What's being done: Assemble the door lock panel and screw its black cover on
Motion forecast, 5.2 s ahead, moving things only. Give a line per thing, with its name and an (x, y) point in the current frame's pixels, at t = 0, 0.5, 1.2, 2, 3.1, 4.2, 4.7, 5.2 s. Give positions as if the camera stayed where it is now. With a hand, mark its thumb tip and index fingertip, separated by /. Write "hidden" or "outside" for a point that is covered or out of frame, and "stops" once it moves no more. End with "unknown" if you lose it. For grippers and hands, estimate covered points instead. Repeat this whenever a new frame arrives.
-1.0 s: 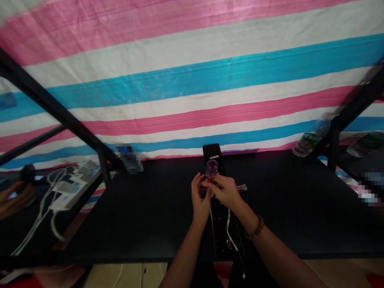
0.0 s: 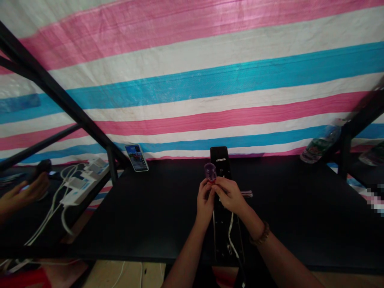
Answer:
screwdriver with purple and red handle: (211, 177) (219, 179) (219, 177) (223, 175) (222, 179) (239, 171) (266, 157) (259, 157)
left hand: (215, 188)/(216, 184) (215, 188)/(217, 185) (214, 187)/(216, 184) (215, 187)/(216, 183) (213, 187)/(216, 183) (215, 187)/(216, 187) (194, 187)/(195, 187) (188, 193)/(190, 191)
right hand: (213, 186)/(208, 186) (214, 186)/(209, 184) (214, 184)/(211, 189) (211, 184)/(212, 185) (212, 184)/(211, 187) (223, 180)/(218, 186) (248, 165)/(241, 170) (248, 164)/(242, 170)

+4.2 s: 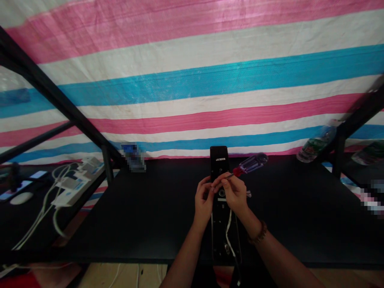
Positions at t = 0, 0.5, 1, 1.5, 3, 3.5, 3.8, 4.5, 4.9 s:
screwdriver with purple and red handle: (238, 171) (265, 157) (258, 157) (254, 158) stops
left hand: (213, 187)/(215, 187) (193, 187)/(194, 187) (187, 193)/(188, 191) (183, 191)/(185, 193) (178, 187)/(176, 190) stops
right hand: (222, 180)/(217, 186) (247, 165)/(240, 170) (247, 164)/(241, 170) (244, 163)/(239, 169) stops

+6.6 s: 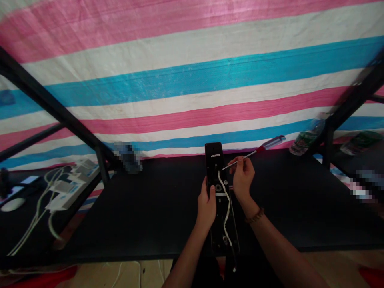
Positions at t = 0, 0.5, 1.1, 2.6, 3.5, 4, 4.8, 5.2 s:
screwdriver with purple and red handle: (258, 150) (250, 142) (230, 123) (221, 123) (226, 119) (225, 123) (229, 119) (229, 118)
right hand: (240, 157)/(236, 162) (233, 145)/(227, 146) (222, 134)/(220, 139) (217, 132)/(214, 132) (219, 129)/(222, 129) (219, 131)/(221, 131) (223, 127)/(220, 128) (224, 127)/(220, 128)

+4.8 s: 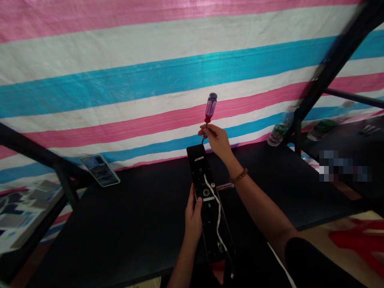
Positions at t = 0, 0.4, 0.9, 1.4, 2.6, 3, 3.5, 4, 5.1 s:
screwdriver with purple and red handle: (208, 119) (208, 119) (201, 127) (205, 123) (204, 124) (212, 118) (224, 114) (216, 122) (230, 110)
left hand: (200, 196)/(193, 184) (200, 195)/(193, 184) (200, 195)/(193, 184) (200, 195)/(193, 184) (200, 195)/(194, 184) (200, 195)/(194, 185) (194, 192)/(188, 183) (180, 173)/(176, 169) (160, 195)/(159, 193)
right hand: (203, 128)/(200, 129) (204, 128)/(200, 129) (197, 134)/(198, 134) (199, 132)/(196, 134) (199, 133)/(197, 135) (204, 129)/(200, 129) (208, 122)/(208, 124) (197, 131)/(197, 132) (207, 123)/(205, 129)

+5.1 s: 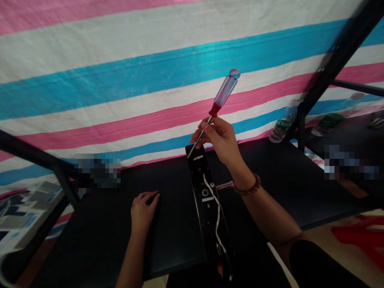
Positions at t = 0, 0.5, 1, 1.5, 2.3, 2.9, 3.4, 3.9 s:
screwdriver with purple and red handle: (214, 112) (217, 110) (219, 110) (227, 136) (263, 170) stops
black lock cover plate: (208, 201) (208, 201) (208, 201) (208, 201) (208, 201) (204, 202) (286, 189) hidden
left hand: (159, 195)/(158, 193) (156, 197)/(156, 195) (158, 194)/(158, 194) (161, 201)/(162, 197) (195, 197)/(194, 186) stops
right hand: (202, 121)/(201, 128) (205, 119)/(203, 124) (206, 119)/(205, 127) (225, 142)/(225, 149) (220, 176)/(219, 169) (199, 171)/(194, 171) (235, 256)/(232, 240) unknown

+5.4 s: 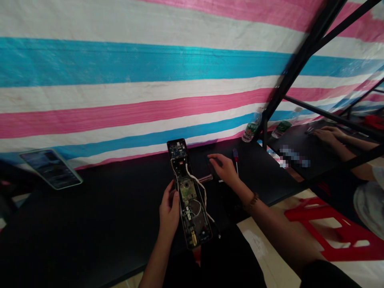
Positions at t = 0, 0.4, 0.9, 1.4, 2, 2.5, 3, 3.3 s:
black lock cover plate: (223, 186) (219, 193) stops
small metal inner plate: (187, 189) (187, 192) (209, 188) (211, 191) stops
right hand: (209, 161)/(206, 158) (188, 189)/(183, 183) (209, 183)/(206, 180) (210, 185)/(207, 182) (203, 177)/(198, 174) (212, 187)/(208, 185) (203, 168)/(200, 167) (183, 168)/(181, 160)

